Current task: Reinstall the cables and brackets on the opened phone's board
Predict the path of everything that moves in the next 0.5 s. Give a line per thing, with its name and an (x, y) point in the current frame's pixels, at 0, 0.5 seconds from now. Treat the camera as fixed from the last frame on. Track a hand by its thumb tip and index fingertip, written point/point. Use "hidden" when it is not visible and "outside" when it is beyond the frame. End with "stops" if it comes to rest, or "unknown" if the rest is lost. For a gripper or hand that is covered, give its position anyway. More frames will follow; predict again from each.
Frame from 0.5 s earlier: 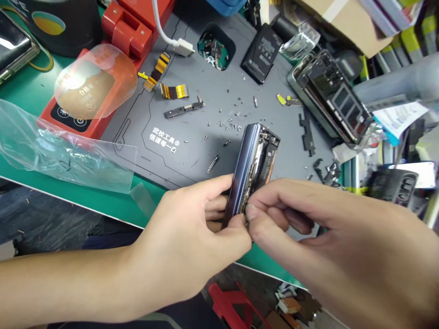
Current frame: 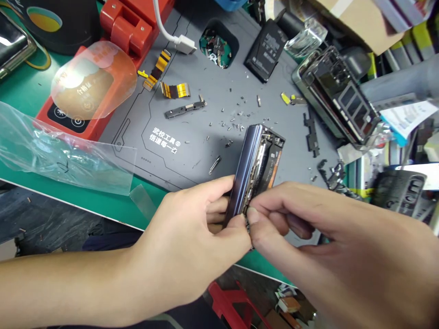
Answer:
left hand: (250, 220)/(288, 202) (252, 225)/(283, 218)

